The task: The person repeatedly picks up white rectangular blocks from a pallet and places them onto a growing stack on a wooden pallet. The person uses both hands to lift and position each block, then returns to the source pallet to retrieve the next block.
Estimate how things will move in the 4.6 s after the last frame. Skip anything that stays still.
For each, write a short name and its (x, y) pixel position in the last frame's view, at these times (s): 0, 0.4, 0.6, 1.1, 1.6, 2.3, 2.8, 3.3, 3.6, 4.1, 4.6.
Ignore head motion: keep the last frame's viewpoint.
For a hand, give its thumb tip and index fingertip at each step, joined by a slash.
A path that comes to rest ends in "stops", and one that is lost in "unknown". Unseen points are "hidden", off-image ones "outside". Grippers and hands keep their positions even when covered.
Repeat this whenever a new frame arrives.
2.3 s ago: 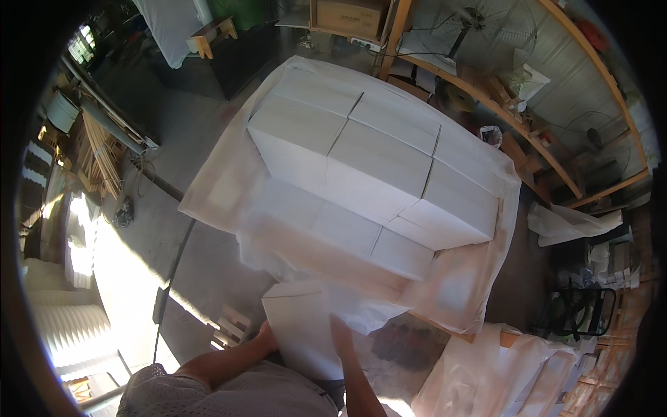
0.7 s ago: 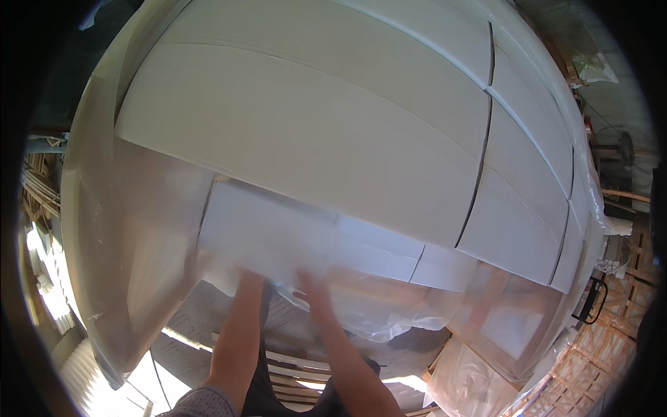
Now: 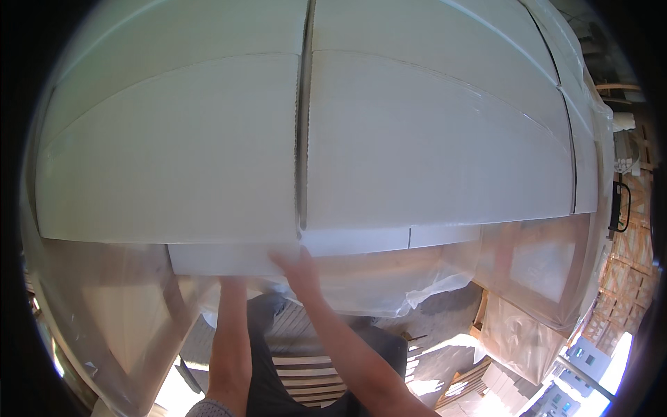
white rectangular box: (231, 259) (239, 235) stops
left hand: (240, 242)/(228, 233) (252, 264)/(262, 263) (270, 298)/(277, 302) (194, 292)/(194, 292) (275, 353)/(272, 343) (353, 337)/(337, 316) (384, 383)/(373, 368) (400, 370)/(390, 360) (410, 375)/(401, 366) (386, 384)/(385, 378) (334, 407)/(326, 403)
right hand: (275, 254)/(290, 250) (284, 279)/(297, 270) (320, 338)/(325, 328) (331, 384)/(331, 377) (361, 399)/(359, 398) (247, 384)/(251, 383) (284, 413)/(279, 409) outside outside outside outside

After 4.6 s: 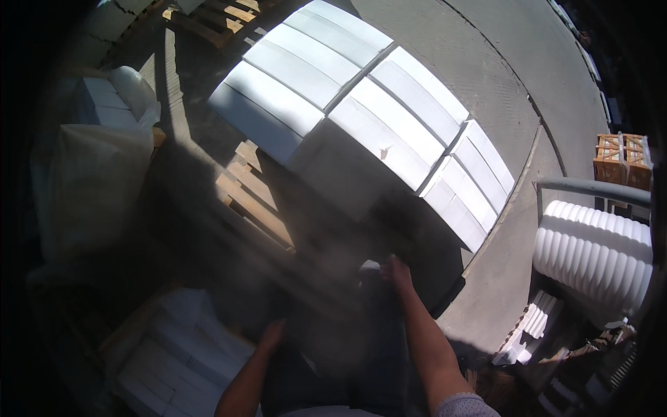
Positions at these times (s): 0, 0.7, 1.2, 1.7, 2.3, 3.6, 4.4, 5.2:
white rectangular box: hidden (339, 184) (341, 189) (329, 207) (331, 206) (221, 346) (187, 375) (213, 373)
left hand: (284, 321)/(288, 327) (325, 309)/(331, 311) (313, 297)/(320, 300) (295, 191)/(293, 186) (293, 180)/(297, 181) (248, 350)/(245, 345) (239, 377)/(233, 374) (231, 364)/(242, 366)
right hand: (392, 257)/(386, 264) (367, 197)/(370, 189) (376, 200)/(369, 199) (362, 227)/(349, 222) (368, 225)/(360, 221) (209, 348)/(218, 332) (157, 357)/(160, 352) (191, 365)/(187, 356)

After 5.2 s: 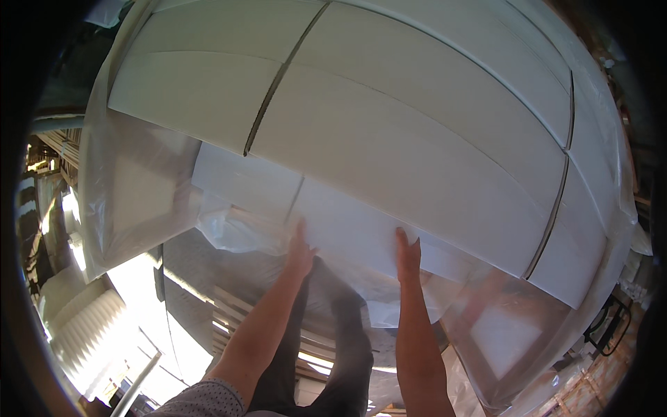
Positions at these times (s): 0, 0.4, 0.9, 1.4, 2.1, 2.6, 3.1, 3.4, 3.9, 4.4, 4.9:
white rectangular box: (349, 229) (350, 236) (351, 262) (367, 228) (367, 228) (367, 228) (367, 228) (367, 228) (367, 228) (367, 228) hidden
left hand: (318, 241)/(304, 221) (320, 239)/(311, 219) (302, 232)/(307, 223) (347, 267)/(350, 264) (512, 179)/(520, 136) (500, 167)/(509, 130) (492, 150)/(492, 114) (488, 135)/(488, 103) (453, 220)/(473, 202) (375, 325)/(369, 310) (371, 348)/(366, 333)
right hand: (398, 232)/(410, 224) (403, 232)/(414, 227) (395, 232)/(411, 225) (386, 271)/(395, 272) (354, 338)/(350, 339) (385, 329)/(386, 327) (350, 375)/(348, 369) (307, 379)/(304, 374) (271, 369)/(265, 362) (274, 367)/(265, 359) (290, 394)/(286, 385)

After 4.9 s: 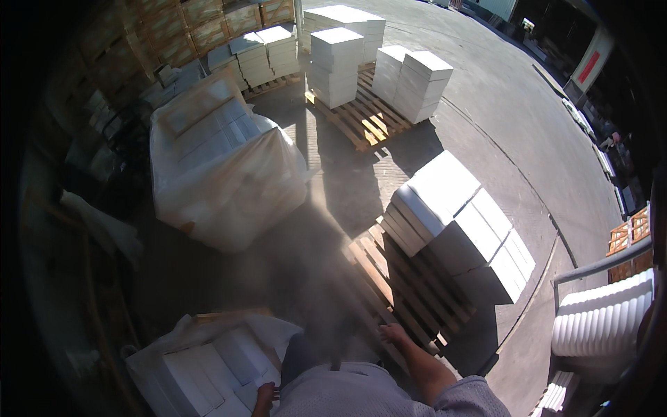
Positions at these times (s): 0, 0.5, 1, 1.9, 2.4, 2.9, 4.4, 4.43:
white rectangular box: (416, 212) (416, 212) (416, 212) (422, 215) (412, 223) (415, 224) (292, 347) (290, 350)
left hand: (273, 381)/(275, 383) (265, 311)/(267, 315) (317, 262)/(316, 267) (396, 201)/(394, 205) (394, 233)/(400, 235) (405, 227)/(412, 225) (295, 367)/(288, 357) (294, 368)/(287, 359)
right hand: (380, 327)/(380, 332) (399, 332)/(397, 338) (418, 329)/(414, 336) (445, 224)/(442, 237) (430, 204)/(430, 206) (420, 201)/(416, 204) (277, 334)/(276, 335) (274, 338)/(274, 339)

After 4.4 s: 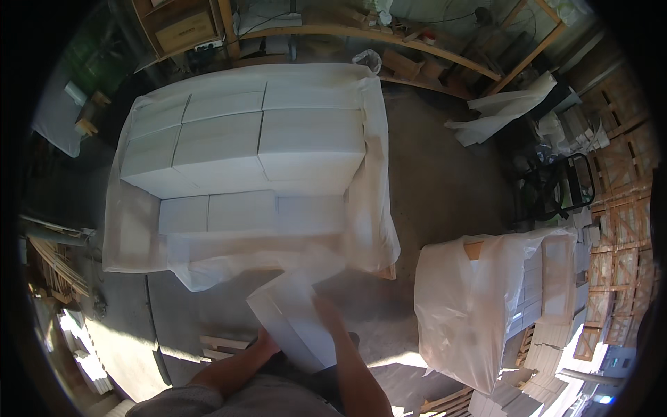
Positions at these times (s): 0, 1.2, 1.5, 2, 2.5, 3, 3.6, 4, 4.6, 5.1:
white rectangular box: (295, 319) (306, 242) (309, 235) (309, 231) (316, 224) (315, 220) stops
left hand: (272, 312)/(287, 309) (297, 269)/(301, 261) (319, 256)/(313, 252) (312, 250)/(309, 247) (306, 240)/(305, 236) (307, 231)/(305, 227) (274, 273)/(276, 279) (274, 272)/(270, 276) (274, 254)/(270, 260) (314, 253)/(307, 251)
right hand: (315, 303)/(315, 300) (306, 232)/(313, 232) (305, 220)/(312, 221) (305, 215)/(313, 214) (330, 245)/(328, 249) (336, 224)/(332, 222) (318, 286)/(319, 288) (347, 306)/(345, 310) (334, 333)/(333, 334) (293, 374)/(290, 373)

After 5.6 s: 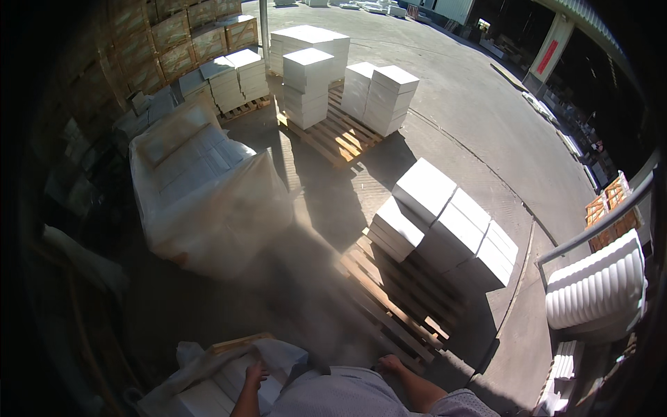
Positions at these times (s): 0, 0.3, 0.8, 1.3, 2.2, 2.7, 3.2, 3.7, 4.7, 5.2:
white rectangular box: (398, 224) (398, 224) (398, 224) (398, 224) (402, 224) (394, 231) (395, 233) (381, 268) (321, 307) (338, 342)
left hand: (259, 362)/(263, 365) (266, 343)/(270, 348) (275, 324)/(277, 330) (306, 274)/(308, 281) (376, 214)/(375, 216) (364, 245)/(366, 247) (391, 228)/(389, 227) (375, 268)/(376, 267) (315, 310)/(318, 306) (333, 348)/(333, 342)
right hand: (377, 367)/(380, 366) (389, 351)/(389, 355) (398, 334)/(396, 337) (420, 334)/(417, 339) (423, 243)/(426, 249) (406, 223)/(410, 225) (400, 220)/(399, 225) (390, 259)/(388, 260) (334, 288)/(331, 289) (344, 323)/(340, 316)

